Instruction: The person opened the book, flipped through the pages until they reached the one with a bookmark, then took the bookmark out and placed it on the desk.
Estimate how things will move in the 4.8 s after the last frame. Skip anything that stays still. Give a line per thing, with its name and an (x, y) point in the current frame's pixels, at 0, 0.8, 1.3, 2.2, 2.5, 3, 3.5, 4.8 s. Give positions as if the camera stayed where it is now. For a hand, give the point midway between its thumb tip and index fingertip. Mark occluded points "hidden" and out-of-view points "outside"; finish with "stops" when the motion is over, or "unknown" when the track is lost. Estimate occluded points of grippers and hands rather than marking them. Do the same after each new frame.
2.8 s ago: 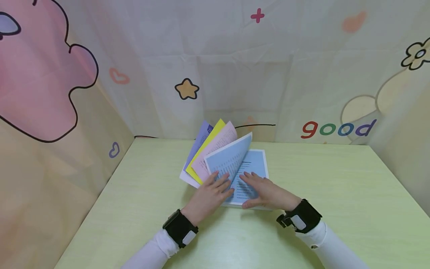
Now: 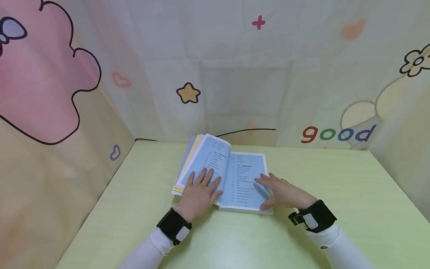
left hand: (223, 182) (222, 181) (221, 182) (221, 182) (221, 182) (222, 182) (226, 184) (240, 177)

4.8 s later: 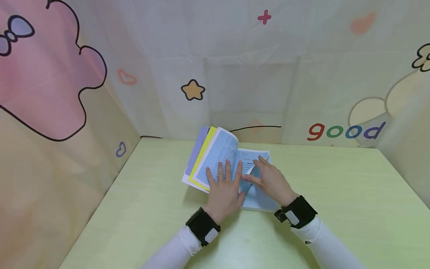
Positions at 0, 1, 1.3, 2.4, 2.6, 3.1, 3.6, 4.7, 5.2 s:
left hand: (245, 175) (246, 172) (244, 170) (234, 173) (234, 177) (237, 178) (237, 177) (231, 176) (230, 175)
right hand: (249, 167) (249, 165) (252, 165) (256, 176) stops

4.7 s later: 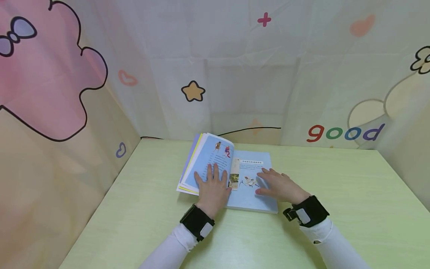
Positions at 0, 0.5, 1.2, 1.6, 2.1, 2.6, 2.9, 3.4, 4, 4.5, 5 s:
right hand: (257, 181) (257, 177) (256, 169) (253, 166) (251, 164) (250, 164) (249, 164) stops

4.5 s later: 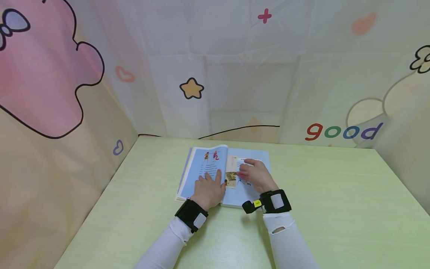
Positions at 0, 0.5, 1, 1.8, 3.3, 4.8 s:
cream illustrated paper bookmark: (231, 172) (231, 171) (230, 170) (230, 170) (233, 169) (277, 170)
right hand: (244, 161) (245, 161) (238, 163) (232, 168) (238, 171) (280, 172)

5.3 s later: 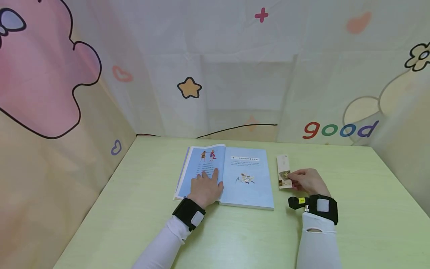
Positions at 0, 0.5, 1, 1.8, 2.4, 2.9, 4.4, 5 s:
left hand: (222, 173) (222, 173) (222, 173) (222, 173) (222, 173) (222, 173) (211, 157) (196, 150)
right hand: (286, 174) (288, 176) (288, 175) (290, 175) (293, 173) (293, 171) (284, 163) (281, 163)

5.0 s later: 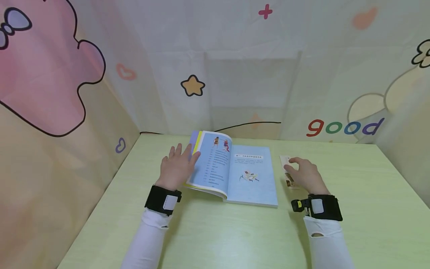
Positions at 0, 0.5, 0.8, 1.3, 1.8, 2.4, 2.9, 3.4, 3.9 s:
blue paperback book: (229, 171) (229, 171) (229, 171) (229, 171) (229, 171) (231, 170) (232, 169) (238, 167) (250, 174)
left hand: (199, 148) (185, 147) (180, 149) (180, 152) (183, 154) (187, 152) (192, 152) (205, 154) (223, 163)

